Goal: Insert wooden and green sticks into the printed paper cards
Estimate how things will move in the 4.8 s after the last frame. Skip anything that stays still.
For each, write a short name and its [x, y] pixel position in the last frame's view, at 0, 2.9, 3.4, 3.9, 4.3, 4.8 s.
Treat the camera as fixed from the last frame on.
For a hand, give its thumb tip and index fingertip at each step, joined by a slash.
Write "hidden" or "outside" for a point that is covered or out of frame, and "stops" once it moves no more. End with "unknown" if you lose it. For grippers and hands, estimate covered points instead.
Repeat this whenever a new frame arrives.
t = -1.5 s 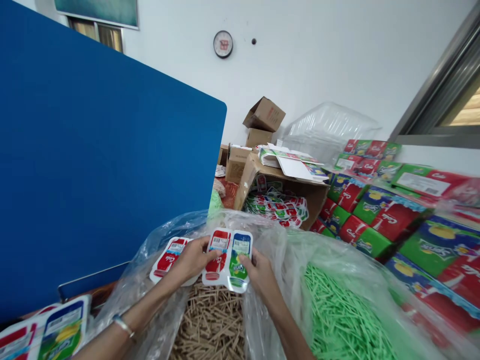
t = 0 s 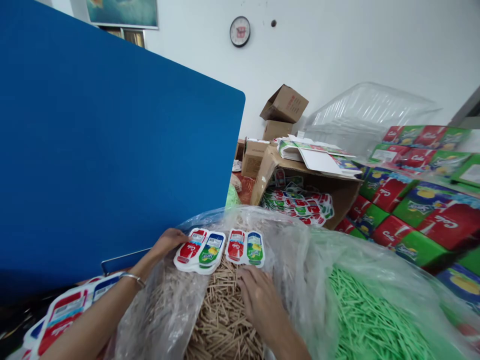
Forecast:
red and green printed card: [200, 249] hidden outside outside outside outside
bunch of wooden sticks: hidden hidden hidden [245, 349] outside [262, 343]
right hand: [244, 282]/[232, 274] outside outside outside outside [259, 315]/[253, 318]

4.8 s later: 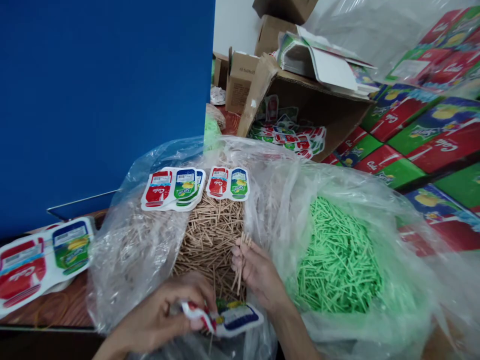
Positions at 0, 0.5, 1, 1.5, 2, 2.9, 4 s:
red and green printed card: [221, 319] [233, 346] [193, 277] [202, 274] [205, 278] [227, 309] [232, 330]
bunch of wooden sticks: [241, 262] [234, 276] [251, 282] [253, 284] [257, 285] [280, 280] [242, 276]
left hand: [211, 318]/[216, 326] [229, 339]/[234, 343] [182, 277]/[184, 269] [201, 269]/[194, 257] [203, 274]/[202, 267] [222, 288]/[212, 302] [237, 313]/[243, 303]
right hand: [239, 242]/[234, 244] [230, 281]/[218, 279] [250, 284]/[236, 269] [252, 286]/[238, 271] [255, 288]/[242, 276] [272, 280]/[261, 274] [240, 273]/[228, 278]

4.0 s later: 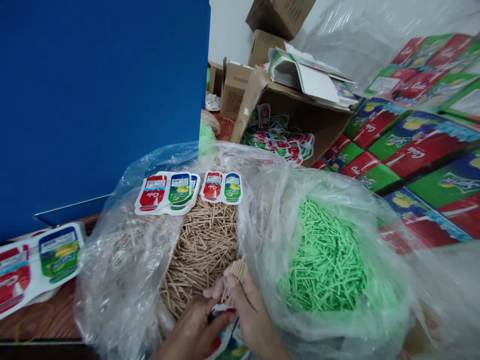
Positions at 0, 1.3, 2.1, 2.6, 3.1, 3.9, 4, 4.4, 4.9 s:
red and green printed card: [226, 333] [220, 330] [214, 340] [223, 339] [228, 327] [237, 331] [236, 332] [246, 316] [245, 314]
bunch of wooden sticks: [235, 277] [243, 297] [243, 300] [256, 303] [257, 301] [259, 291] [257, 287] [282, 289] [264, 288]
left hand: [230, 316]/[237, 306] [211, 298]/[220, 299] [206, 293]/[214, 309] [219, 308]/[221, 322] [226, 319]/[223, 322] [240, 322]/[228, 328] [241, 321]/[225, 330] [246, 315]/[242, 327] [244, 319]/[251, 318]
right hand: [233, 273]/[221, 280] [244, 302]/[230, 300] [244, 305]/[233, 289] [254, 306]/[243, 292] [258, 305]/[246, 290] [261, 295]/[249, 281] [259, 291]/[247, 279] [280, 273]/[267, 282] [257, 275]/[247, 286]

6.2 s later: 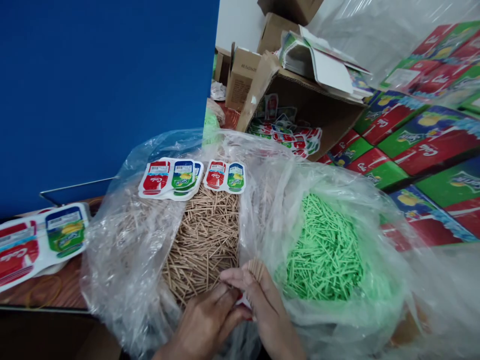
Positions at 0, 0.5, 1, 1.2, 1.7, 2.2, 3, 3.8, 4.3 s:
red and green printed card: [241, 300] [241, 306] [235, 307] [236, 309] [241, 307] [233, 313] [233, 309] [217, 310] [213, 308]
bunch of wooden sticks: [253, 275] [253, 283] [254, 284] [263, 292] [265, 297] [270, 335] [256, 308] hidden hidden
left hand: [247, 310]/[245, 305] [247, 313]/[244, 306] [236, 291]/[230, 301] [239, 299]/[233, 304] [245, 315]/[243, 304] [238, 311]/[234, 311] [230, 314]/[234, 306] [207, 300]/[216, 294] [193, 294]/[204, 289]
right hand: [244, 267]/[233, 274] [246, 268]/[228, 274] [248, 282]/[233, 286] [257, 291]/[243, 294] [255, 294]/[238, 294] [268, 336]/[254, 341] [244, 307]/[228, 288] [234, 314]/[222, 301] [232, 306]/[227, 298]

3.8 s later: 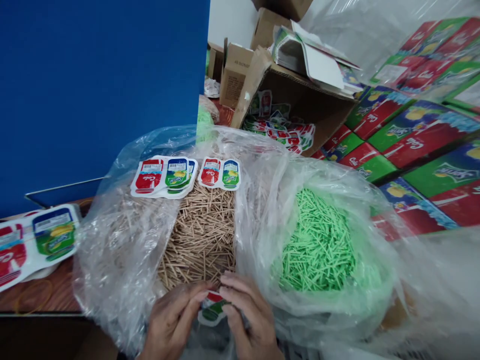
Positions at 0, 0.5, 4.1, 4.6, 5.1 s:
red and green printed card: [213, 305] [209, 303] hidden hidden [295, 312]
bunch of green sticks: hidden hidden hidden [324, 248] [299, 274]
left hand: [203, 296]/[212, 290] [188, 291]/[200, 285] unknown
right hand: [230, 308]/[217, 296] [227, 300]/[222, 293] [314, 236]/[304, 226] [327, 236]/[314, 235] [309, 257]/[296, 255]

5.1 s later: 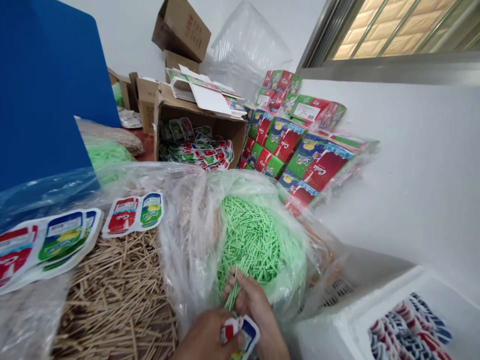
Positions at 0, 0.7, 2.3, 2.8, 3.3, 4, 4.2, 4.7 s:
red and green printed card: [240, 335] [248, 301] hidden hidden [163, 348] [178, 332] [181, 329] [175, 326]
bunch of green sticks: [234, 291] hidden [248, 285] [243, 286] [241, 290] [205, 301] [204, 312] [200, 291]
left hand: [237, 329]/[240, 343] [232, 305]/[255, 295] unknown
right hand: [237, 269]/[232, 271] [235, 305]/[220, 291] [244, 286]/[234, 286] [242, 285]/[231, 292] [232, 289]/[224, 288] [206, 293]/[199, 298] [195, 308]/[186, 315] [199, 277]/[199, 285]

